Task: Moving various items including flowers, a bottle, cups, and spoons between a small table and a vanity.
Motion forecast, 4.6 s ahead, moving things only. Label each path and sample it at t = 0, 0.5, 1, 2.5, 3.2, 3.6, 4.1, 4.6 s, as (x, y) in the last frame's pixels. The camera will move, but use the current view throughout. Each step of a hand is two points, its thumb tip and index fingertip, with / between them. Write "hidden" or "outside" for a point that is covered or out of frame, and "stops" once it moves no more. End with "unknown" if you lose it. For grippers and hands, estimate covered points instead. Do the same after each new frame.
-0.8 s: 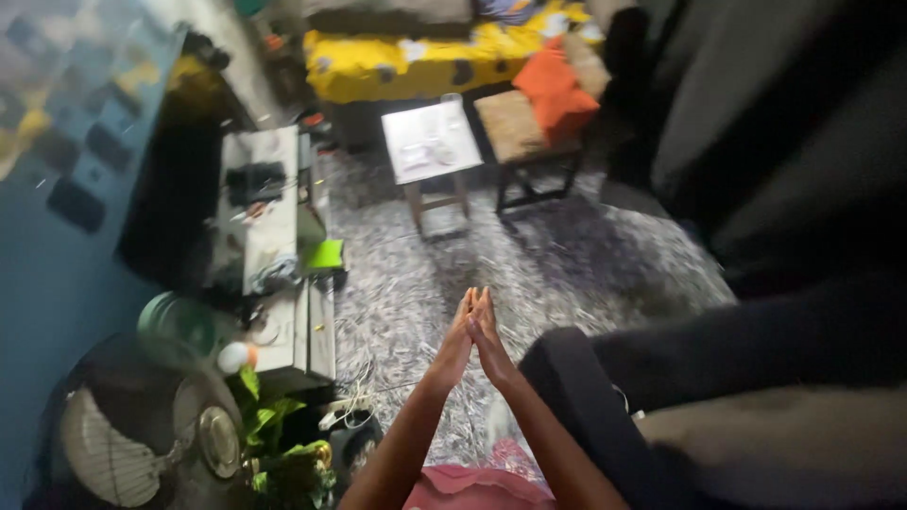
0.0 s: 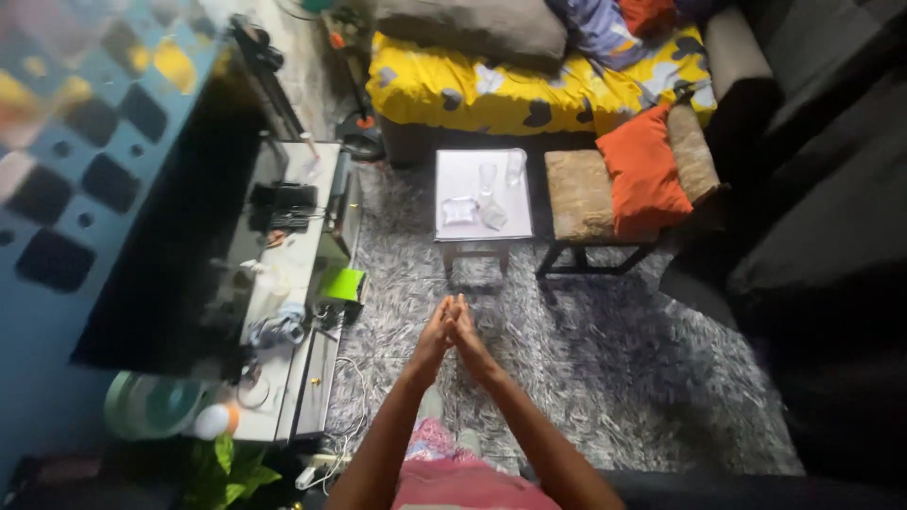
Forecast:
clear drinking glass: (486, 178) (486, 178) (486, 178) (483, 161) (459, 149) (455, 145) (456, 174) (465, 171)
tall clear drinking glass: (516, 167) (516, 167) (516, 167) (510, 157) (516, 127) (514, 142) (518, 164) (512, 183)
left hand: (450, 312)/(448, 298) (485, 193)/(480, 191) (480, 175)/(463, 171) (488, 152)/(478, 148) (468, 141)/(453, 136) (465, 129)/(457, 137) (464, 164)/(461, 161) (472, 155)/(467, 160)
right hand: (454, 323)/(455, 298) (504, 191)/(505, 194) (516, 183)/(531, 184) (509, 155)/(516, 152) (511, 115)/(510, 131) (508, 135)/(510, 146) (508, 151)/(506, 163) (511, 179)/(514, 186)

